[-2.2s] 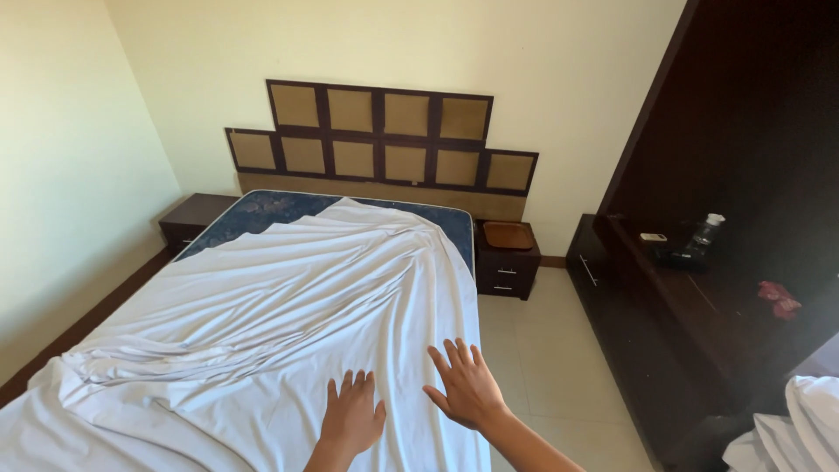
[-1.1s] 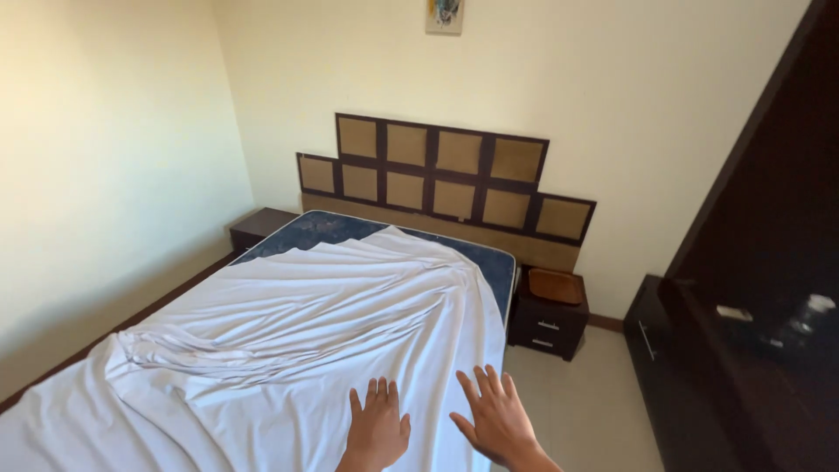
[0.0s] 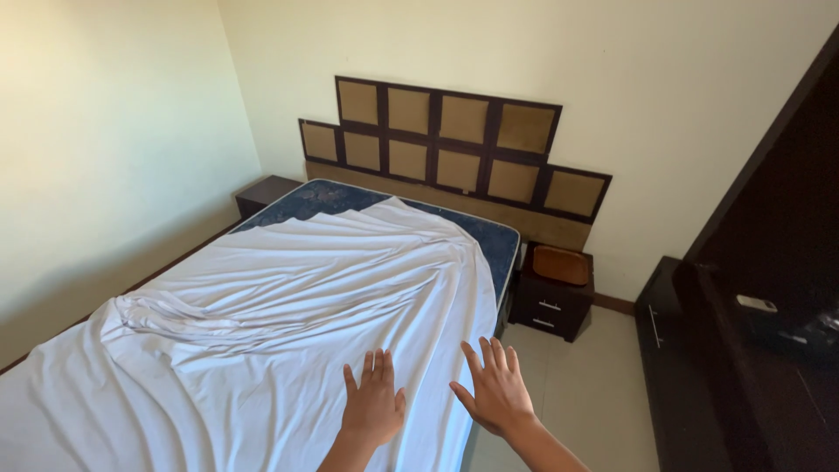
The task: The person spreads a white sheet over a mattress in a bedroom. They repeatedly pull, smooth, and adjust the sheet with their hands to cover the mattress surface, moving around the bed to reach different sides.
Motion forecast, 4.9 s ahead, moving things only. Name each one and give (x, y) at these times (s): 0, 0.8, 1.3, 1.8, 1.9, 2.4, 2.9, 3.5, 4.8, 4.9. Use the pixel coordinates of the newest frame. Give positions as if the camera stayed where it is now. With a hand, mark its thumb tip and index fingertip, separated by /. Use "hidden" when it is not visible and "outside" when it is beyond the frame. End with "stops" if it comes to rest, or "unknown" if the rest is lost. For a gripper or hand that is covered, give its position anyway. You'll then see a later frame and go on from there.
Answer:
left hand: (400, 391)/(383, 354) (449, 342)/(429, 317) (436, 332)/(413, 307) (457, 299)/(434, 278) (468, 289)/(445, 270) (464, 267)/(440, 250) (432, 260)/(405, 248) (483, 222)/(462, 212) (436, 188)/(416, 181) (440, 187)/(421, 180)
right hand: (453, 382)/(468, 341) (489, 328)/(490, 292) (471, 322)/(469, 288) (490, 282)/(486, 255) (499, 272)/(495, 247) (489, 252)/(484, 226) (460, 239)/(454, 215) (496, 207)/(489, 188) (452, 174)/(442, 160) (455, 172)/(444, 158)

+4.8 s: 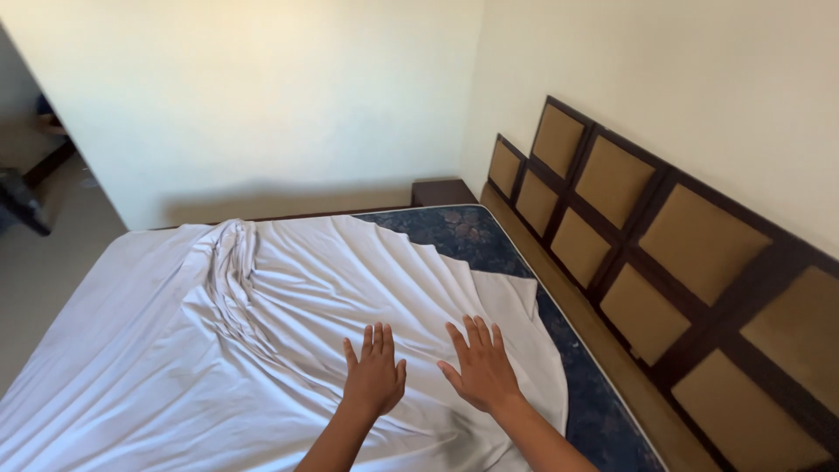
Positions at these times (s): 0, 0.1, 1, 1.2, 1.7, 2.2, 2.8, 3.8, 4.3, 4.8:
white bed sheet: (269, 347) (269, 347) (269, 347) (269, 347) (269, 347) (269, 347) (439, 401) (403, 399) (391, 410) (377, 448)
left hand: (402, 362)/(384, 327) (411, 367)/(392, 332) (456, 409)/(433, 380) (470, 416)/(448, 391) (507, 453)/(483, 437) (539, 443)/(508, 425) (558, 461)/(523, 444) (511, 467)/(487, 435) (499, 448)/(485, 422) outside/(499, 470)
right hand: (441, 363)/(452, 323) (451, 363)/(460, 323) (498, 401)/(497, 364) (510, 407)/(506, 373) (544, 420)/(537, 395) (562, 432)/(542, 404) (576, 442)/(557, 418) (541, 454)/(530, 424) (530, 423)/(529, 397) (533, 437)/(532, 414)

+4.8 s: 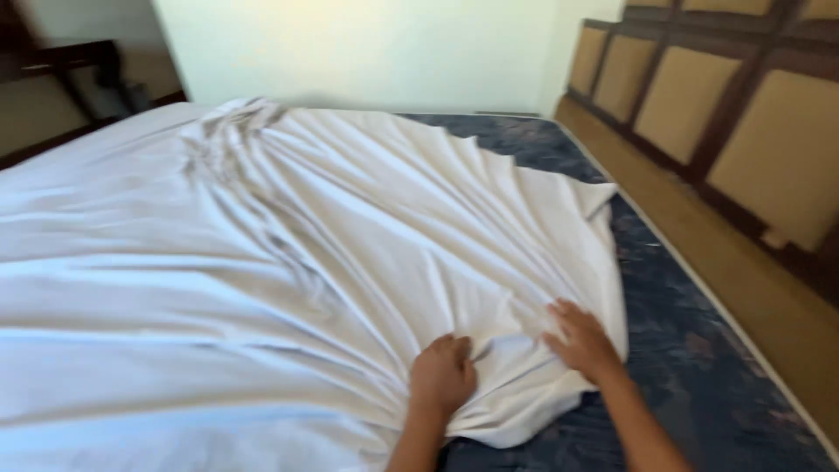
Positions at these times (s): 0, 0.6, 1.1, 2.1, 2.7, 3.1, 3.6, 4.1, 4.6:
white bed sheet: (295, 269) (268, 284) (253, 270) (243, 268) (249, 267) (247, 259) (256, 261) (259, 264) (246, 269)
left hand: (466, 359)/(468, 345) (457, 388)/(458, 363) (469, 380)/(454, 348) (443, 423)/(444, 380) (447, 402)/(423, 357) (445, 399)/(419, 353) (423, 344)/(401, 313) (450, 346)/(447, 326) (452, 378)/(447, 342)
right hand: (545, 339)/(550, 309) (548, 341)/(547, 324) (553, 346)/(546, 331) (506, 364)/(511, 338) (512, 356)/(514, 332) (507, 352)/(508, 329) (521, 348)/(521, 331) (563, 370)/(563, 358) (576, 364)/(585, 355)

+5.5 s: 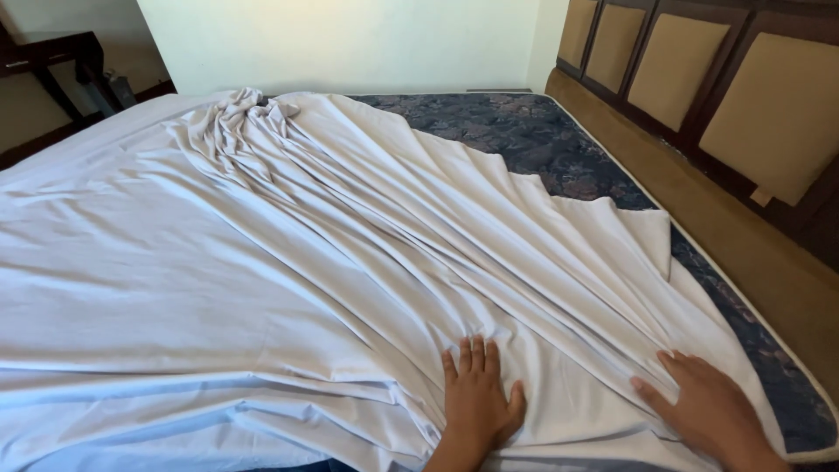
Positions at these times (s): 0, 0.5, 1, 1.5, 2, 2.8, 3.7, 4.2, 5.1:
white bed sheet: (315, 262) (309, 252) (329, 254) (312, 263) (322, 268) (319, 272) (364, 259) (333, 271) (344, 275)
left hand: (520, 382)/(485, 341) (505, 303)/(491, 301) (533, 307)/(501, 277) (533, 339)/(503, 304) (490, 353)/(468, 312) (470, 332)/(438, 303) (583, 338)/(544, 305) (599, 340)/(559, 303) (592, 340)/(552, 306)
right hand: (638, 377)/(668, 355) (586, 313)/(580, 282) (590, 367)/(598, 319) (573, 395)/(600, 352) (526, 398)/(565, 355) (541, 341)/(541, 308) (633, 365)/(640, 333) (673, 362)/(678, 332) (679, 361)/(686, 332)

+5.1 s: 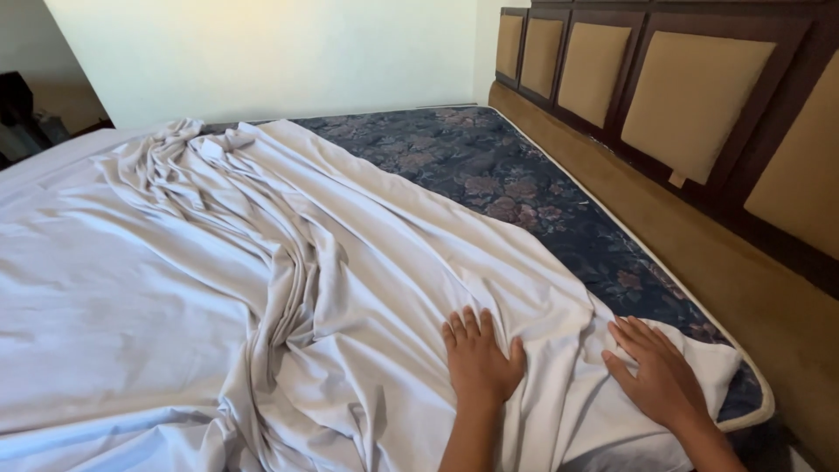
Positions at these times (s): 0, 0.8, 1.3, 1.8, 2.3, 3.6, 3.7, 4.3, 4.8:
white bed sheet: (262, 295) (275, 261) (257, 280) (260, 277) (284, 257) (306, 170) (302, 170) (316, 166) (329, 172)
left hand: (516, 339)/(479, 308) (517, 330)/(480, 299) (510, 331)/(477, 303) (509, 335)/(479, 306) (508, 343)/(484, 314) (432, 204)/(411, 196) (429, 208)/(413, 199) (428, 223)/(416, 211) (436, 224)/(422, 212)
right hand: (604, 352)/(611, 322) (611, 354)/(613, 325) (615, 353)/(614, 331) (616, 358)/(618, 335) (615, 366)/(615, 337) (500, 254)/(521, 229) (508, 259)/(532, 235) (522, 288)/(525, 268) (533, 274)/(539, 263)

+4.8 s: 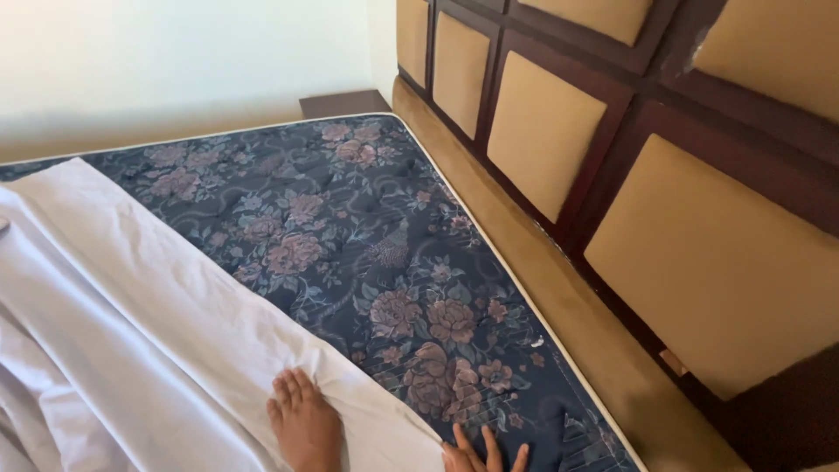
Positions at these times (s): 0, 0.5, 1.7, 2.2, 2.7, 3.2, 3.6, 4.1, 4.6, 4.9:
white bed sheet: (125, 361) (291, 363) outside outside outside outside outside outside outside (213, 425)
left hand: (318, 388)/(297, 368) (482, 300)/(473, 284) outside/(491, 457) outside outside outside outside outside outside (401, 451)/(390, 405)
right hand: (450, 452)/(456, 434) (566, 426)/(567, 414) (571, 438)/(561, 428) outside outside outside outside outside outside/(553, 469) (500, 431)/(508, 397)

